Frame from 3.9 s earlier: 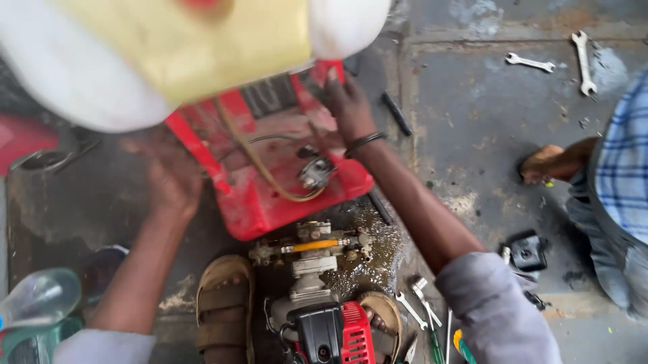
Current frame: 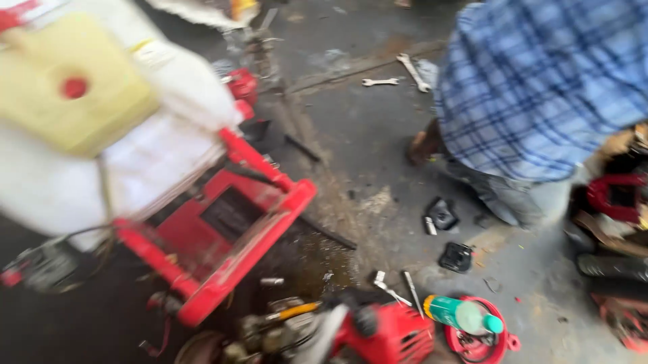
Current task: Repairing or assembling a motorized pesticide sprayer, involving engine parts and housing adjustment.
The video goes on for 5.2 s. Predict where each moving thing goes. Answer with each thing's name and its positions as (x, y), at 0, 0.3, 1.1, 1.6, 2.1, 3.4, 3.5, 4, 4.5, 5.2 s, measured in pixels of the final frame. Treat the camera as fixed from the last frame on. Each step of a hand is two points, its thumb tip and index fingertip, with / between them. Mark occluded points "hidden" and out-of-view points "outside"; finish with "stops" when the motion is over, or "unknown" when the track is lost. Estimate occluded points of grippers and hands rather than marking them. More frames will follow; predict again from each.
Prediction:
red and silver engine with brass pump: (339, 332) (425, 292) (189, 166) (203, 168) (191, 173) (185, 184) (180, 192) (155, 207) (163, 201) (154, 201)
right hand: (400, 355)/(392, 336) (371, 334)/(360, 324) (239, 114)/(231, 126) (216, 110)/(211, 132) (253, 121)/(239, 141) (225, 136)/(213, 141) (199, 144)/(195, 148) (170, 161)/(173, 160) (186, 145)/(183, 156) (169, 153)/(174, 153)

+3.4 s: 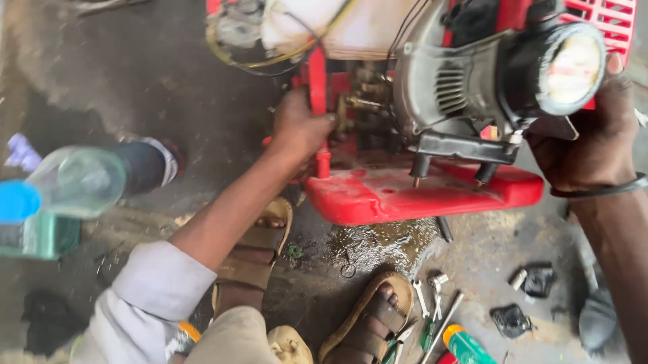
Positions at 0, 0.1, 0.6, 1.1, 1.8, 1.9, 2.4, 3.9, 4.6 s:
red sprayer frame with white tank: (395, 177) (395, 177) (395, 177) (395, 177) (395, 177) (395, 177) (395, 177) (389, 199) (442, 199)
red and silver engine with brass pump: (476, 81) (467, 86) (439, 84) (422, 75) (444, 75) (446, 76) (441, 84) (417, 105) (440, 100)
left hand: (342, 113)/(338, 97) (346, 112)/(339, 92) (345, 100)/(349, 109) (321, 97)/(315, 111) (334, 118)/(333, 122) (334, 119)/(331, 121) (293, 92)/(307, 108) (304, 132)/(307, 139) (416, 261)/(409, 161)
right hand: (615, 69)/(548, 51) (582, 54)/(530, 45) (557, 52)/(501, 39) (527, 30)/(478, 34) (572, 40)/(506, 30) (573, 37)/(505, 28) (556, 61)/(506, 58) (534, 96)/(529, 86) (535, 262)/(540, 228)

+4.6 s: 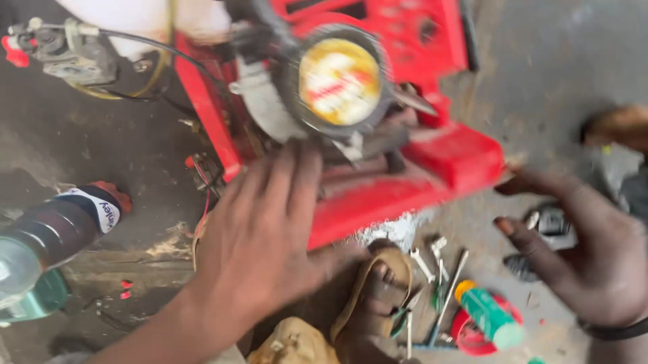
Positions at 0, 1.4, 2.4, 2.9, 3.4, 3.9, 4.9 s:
red sprayer frame with white tank: (370, 182) (377, 108) (465, 178) (498, 223) (532, 248) (544, 214) (552, 220)
red and silver engine with brass pump: (339, 71) hidden (420, 50) (432, 47) (467, 75) (465, 64) (471, 74)
small metal flange nut: hidden hidden hidden hidden (490, 295) (401, 196) (399, 203)
left hand: (351, 254)/(315, 152) (333, 88)/(321, 85) (375, 159)/(355, 130) (415, 194)/(406, 136) (449, 216)/(432, 149) (455, 198)/(420, 158) (463, 198)/(431, 158)
right hand: (511, 226)/(517, 185) outside (530, 342)/(537, 340) (570, 363)/(577, 357) (473, 285)/(481, 281) (374, 189)/(385, 183) (391, 181)/(366, 192)

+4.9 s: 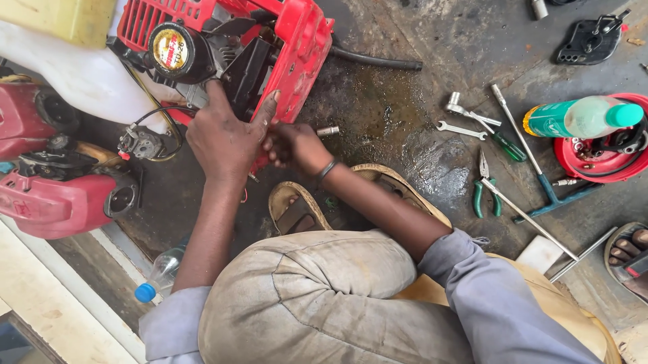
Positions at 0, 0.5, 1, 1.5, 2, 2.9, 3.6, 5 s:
red sprayer frame with white tank: (289, 66) (291, 67) (294, 70) (301, 84) (297, 90) (294, 94) (298, 72) (287, 76)
red and silver engine with brass pump: (192, 45) (195, 43) (203, 43) (260, 44) (247, 46) (223, 50) (209, 36) (184, 29)
small metal flange nut: hidden hidden hidden hidden hidden (357, 126) (297, 81) hidden
left hand: (276, 97)/(225, 97) (277, 98)/(225, 98) (278, 100)/(227, 99) (275, 113)/(235, 102) (302, 69)/(274, 54) (289, 64)/(259, 69) (305, 36)/(259, 57) (251, 81)/(220, 64)
right hand: (273, 122)/(272, 140) (271, 125)/(271, 140) (267, 135)/(278, 128) (346, 178)/(349, 184) (604, 143)/(611, 137) (367, 130)/(369, 120) (301, 84)/(304, 77) (356, 70)/(352, 63)

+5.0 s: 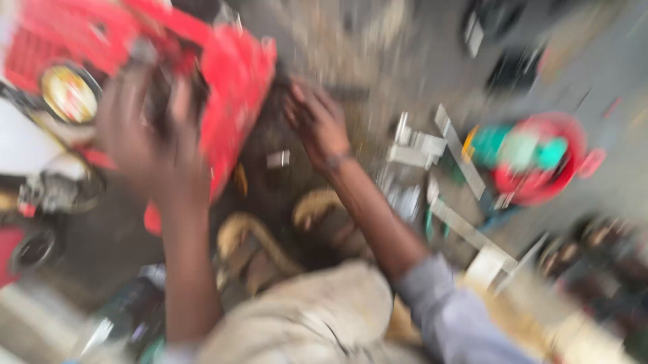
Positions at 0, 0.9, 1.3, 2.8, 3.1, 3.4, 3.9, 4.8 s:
red sprayer frame with white tank: (223, 111) (250, 170) (239, 169) (218, 146) stops
red and silver engine with brass pump: (91, 71) (88, 139) (76, 130) (128, 102) stops
left hand: (181, 119)/(143, 102) (170, 210)/(177, 209) (157, 211)/(171, 205) (188, 182)/(166, 185) (194, 179)/(168, 185) (151, 172)/(168, 175) (109, 161)/(168, 162) (128, 161)/(157, 149)
right hand: (297, 96)/(293, 89) (258, 52)/(242, 53) (298, 64)/(286, 73) (248, 156)/(245, 148) stops

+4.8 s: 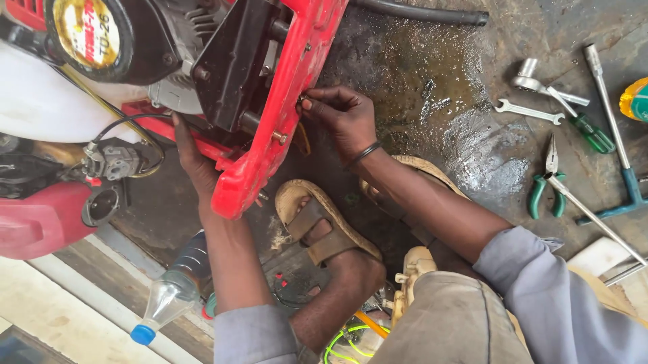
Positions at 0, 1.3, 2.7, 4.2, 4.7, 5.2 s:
red sprayer frame with white tank: (278, 101) (274, 110) (274, 105) (256, 66) (269, 64) (288, 60)
left hand: (172, 120)/(204, 101) (195, 120)/(226, 104) (192, 125)/(217, 110) (226, 56)/(231, 55) unknown
right hand: (309, 104)/(310, 94) (306, 106)/(305, 98) (308, 93)/(308, 112) outside outside outside

